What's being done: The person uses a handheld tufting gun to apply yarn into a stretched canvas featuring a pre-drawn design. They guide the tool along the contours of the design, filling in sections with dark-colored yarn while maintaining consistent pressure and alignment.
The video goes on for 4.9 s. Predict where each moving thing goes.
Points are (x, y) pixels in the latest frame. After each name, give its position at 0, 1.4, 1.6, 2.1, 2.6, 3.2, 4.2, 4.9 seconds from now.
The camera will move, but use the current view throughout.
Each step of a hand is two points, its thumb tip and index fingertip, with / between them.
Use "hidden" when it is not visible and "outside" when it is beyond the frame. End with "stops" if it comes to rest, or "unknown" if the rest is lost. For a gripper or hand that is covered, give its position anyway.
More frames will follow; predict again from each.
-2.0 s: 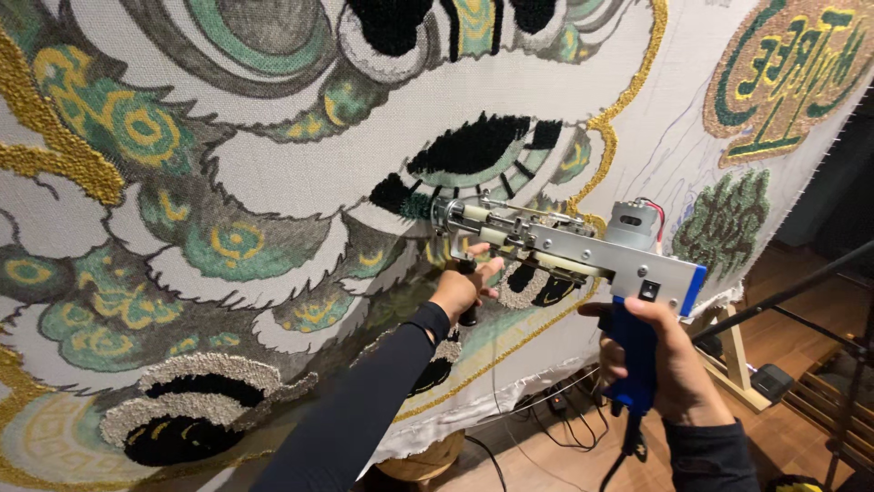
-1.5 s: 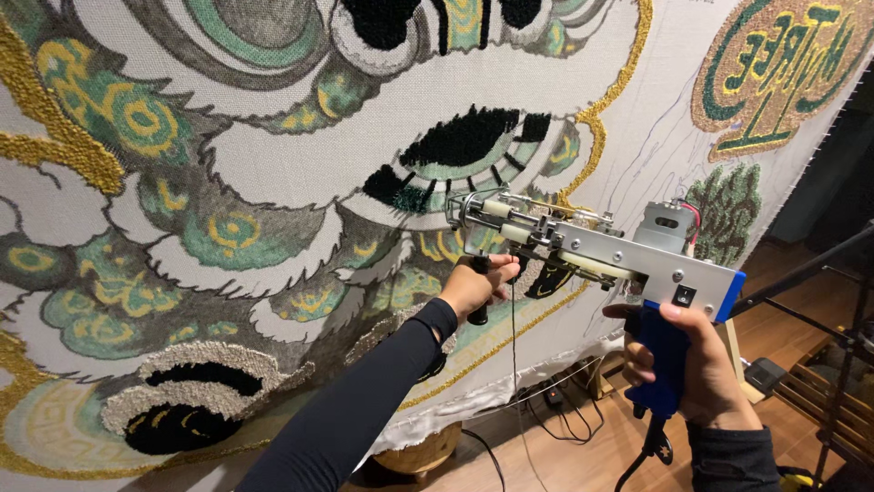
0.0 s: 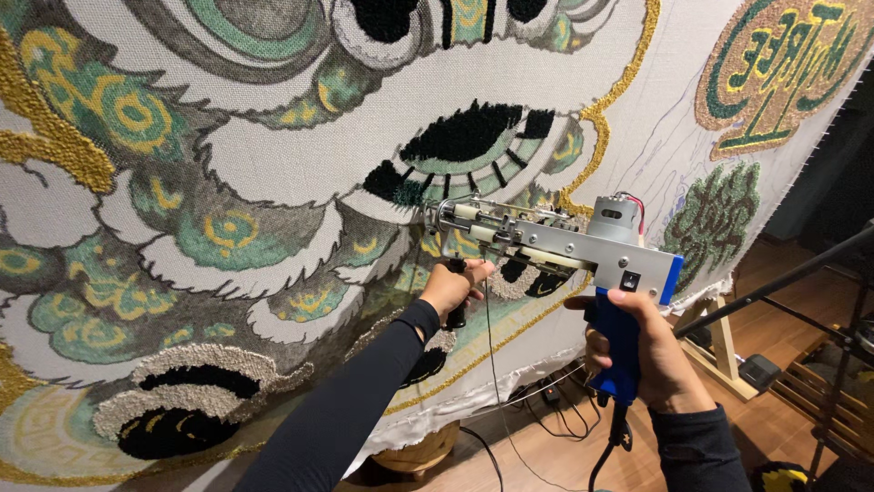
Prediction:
blue-handled tufting gun: (571, 250) (528, 236) (528, 236) (528, 232) (536, 232) (583, 257) (581, 271) (572, 271)
dark green yarn strand: (492, 348) (443, 323) (457, 324) (447, 329) (472, 325) (486, 348) (483, 359) (475, 360)
left hand: (491, 267)/(486, 265) (447, 238)/(443, 262) (447, 235)/(445, 251) (449, 232)/(442, 255) (452, 233)/(446, 254) (496, 261)/(499, 262) (493, 280)/(496, 284) (486, 279)/(487, 286)
right hand: (617, 298)/(571, 308) (545, 282)/(530, 302) (549, 283)/(525, 297) (547, 277)/(528, 297) (556, 279)/(535, 296) (632, 310)/(581, 318) (627, 323)/(578, 332) (617, 320)/(569, 332)

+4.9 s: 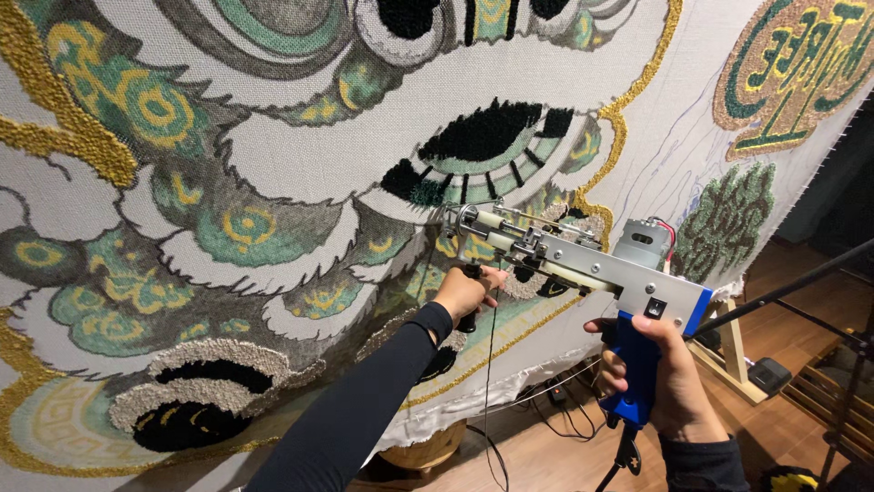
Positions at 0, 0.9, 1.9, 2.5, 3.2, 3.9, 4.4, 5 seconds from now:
blue-handled tufting gun: (593, 268) (579, 256) (546, 242) (556, 234) (561, 228) (560, 226) (560, 227) (615, 241)
dark green yarn strand: (490, 355) (490, 353) (475, 328) (501, 321) (508, 314) (516, 312) (529, 310) (531, 338)
left hand: (502, 274)/(503, 282) (498, 265)/(498, 268) (471, 242)/(474, 247) (471, 238)/(480, 235) (475, 231)/(480, 233) (476, 231)/(477, 233) (474, 232)/(475, 232) (517, 250)/(524, 250)
right hand: (641, 318)/(589, 329) (623, 307)/(575, 316) (568, 293)/(554, 310) (582, 278)/(557, 299) (586, 273)/(561, 297) (587, 269)/(559, 293) (589, 272)/(555, 288) (672, 295)/(613, 299)

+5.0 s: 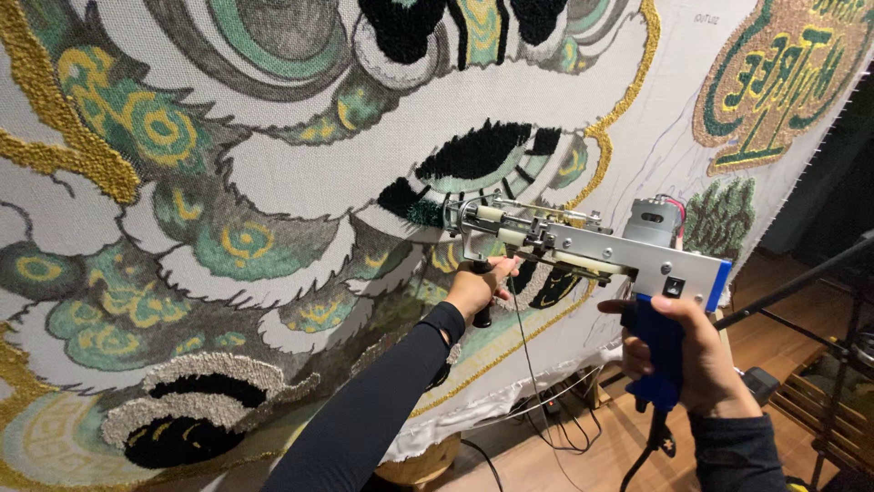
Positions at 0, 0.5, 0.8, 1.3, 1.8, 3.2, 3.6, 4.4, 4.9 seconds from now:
blue-handled tufting gun: (605, 251) (643, 259) (626, 250) (612, 244) (608, 252) (563, 278) (572, 290) (600, 290) (605, 293)
dark green yarn strand: (526, 348) (536, 356) (539, 358) (539, 361) (535, 363) (513, 378) (516, 377) (530, 377) (524, 373)
left hand: (510, 262)/(517, 262) (527, 274)/(530, 284) (504, 270)/(522, 261) (527, 268)/(521, 266) (518, 291)/(491, 239) (500, 319)/(506, 315) (508, 324)/(512, 329) (524, 313)/(529, 318) (523, 318)/(524, 322)
right hand: (660, 302)/(604, 308) (706, 304)/(637, 311) (688, 283)/(640, 315) (664, 277)/(651, 295) (700, 273)/(652, 290) (785, 329)/(666, 301) (705, 317)/(628, 334) (703, 322)/(650, 339) (704, 335)/(651, 351)

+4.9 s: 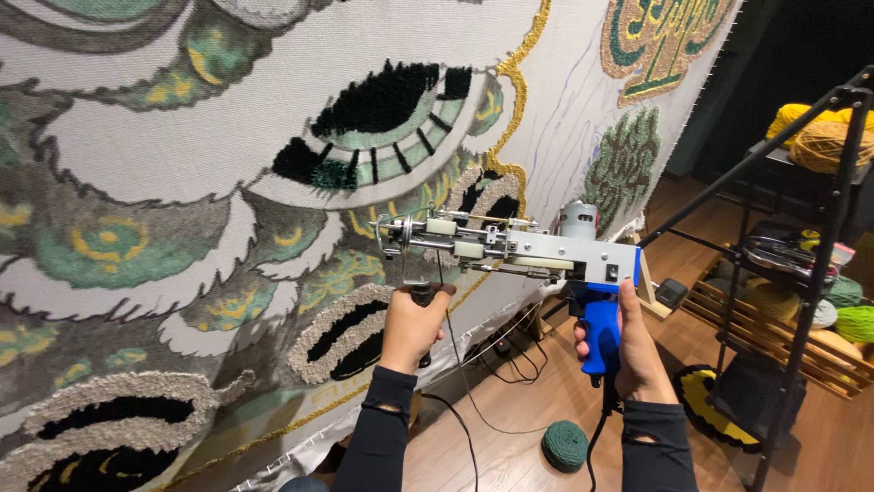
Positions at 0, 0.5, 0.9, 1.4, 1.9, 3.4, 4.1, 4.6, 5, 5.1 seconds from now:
blue-handled tufting gun: (531, 251) (551, 236) (561, 162) (479, 118) (464, 172) (526, 222) (530, 231) (523, 228) stops
dark green yarn strand: (456, 348) (468, 344) (487, 305) (496, 277) (610, 121) (394, 370) (427, 370) (411, 361) (416, 369) (415, 369)
left hand: (449, 290)/(452, 294) (441, 269)/(457, 260) (463, 219)/(472, 214) (378, 187)/(390, 187) (365, 230)/(369, 226) (420, 258)/(423, 244) (429, 252)/(430, 254) (422, 248)/(422, 252) stops
right hand: (628, 282)/(581, 304) (675, 280)/(587, 289) (488, 329)/(475, 314) (659, 405)/(678, 405) (667, 9)/(668, 2) (570, 268)/(561, 289) (565, 280)/(558, 295) (557, 276)/(549, 291) (550, 274)/(542, 290) (548, 274)/(540, 290)

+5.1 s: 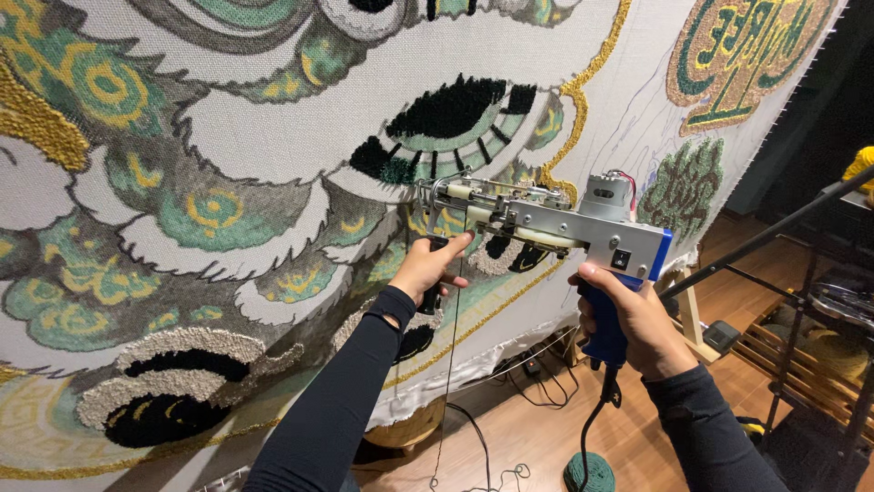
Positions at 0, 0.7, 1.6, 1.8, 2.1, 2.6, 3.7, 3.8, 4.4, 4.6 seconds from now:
blue-handled tufting gun: (560, 227) (529, 209) (513, 213) (514, 210) (515, 207) (518, 197) stops
dark green yarn strand: (452, 348) (438, 332) (435, 323) (434, 320) (441, 317) (446, 315) (468, 308) (444, 309) (451, 308) (462, 310)
left hand: (466, 235)/(462, 247) (443, 225)/(437, 240) (403, 231)/(386, 237) (403, 229)/(390, 233) (402, 225)/(388, 228) (403, 219)/(391, 222) (405, 216)/(392, 221) (404, 217)/(391, 221) (407, 216)/(396, 220) (413, 223)/(399, 229)
right hand: (585, 269)/(577, 285) (549, 251)/(551, 263) (527, 254)/(526, 275) (528, 253)/(524, 276) (529, 247)/(524, 270) (531, 241)/(527, 264) (533, 240)/(524, 262) (532, 240)/(526, 263) (534, 241)/(527, 262) (538, 243)/(524, 263)

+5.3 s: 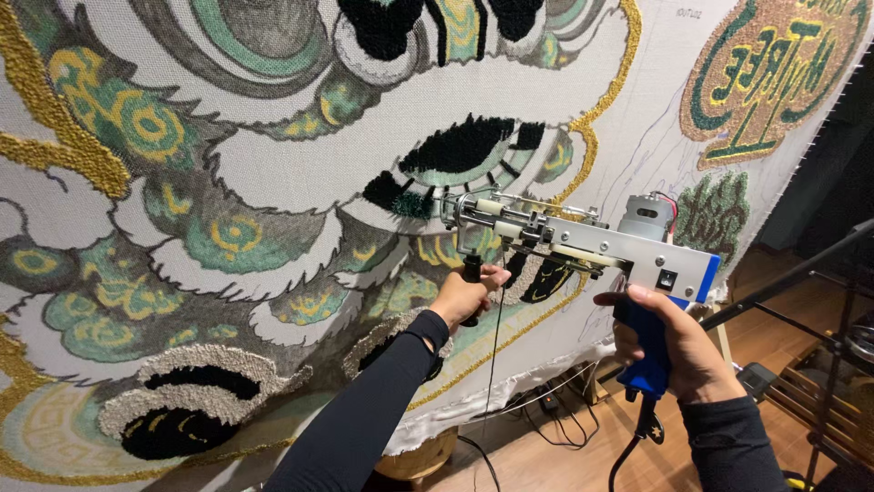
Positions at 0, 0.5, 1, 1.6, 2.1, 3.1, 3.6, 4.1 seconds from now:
blue-handled tufting gun: (601, 245) (613, 256) (590, 261) (581, 259) (561, 256) (523, 245) (524, 240) (526, 235)
dark green yarn strand: (494, 355) (499, 361) (483, 370) (478, 365) (470, 366) (456, 349) (466, 340) (464, 340)
left hand: (506, 276)/(503, 281) (510, 287)/(509, 287) (499, 299)/(498, 303) (491, 297)/(490, 305) (479, 290)/(480, 297) (432, 260)/(418, 274) (433, 254)/(420, 267) (432, 250)/(422, 262)
right hand: (637, 291)/(605, 305) (649, 303)/(614, 313) (627, 304)/(600, 318) (614, 300)/(586, 314) (587, 297)/(580, 313) (535, 289)/(535, 306) (538, 282)/(533, 301) (537, 276)/(527, 297)

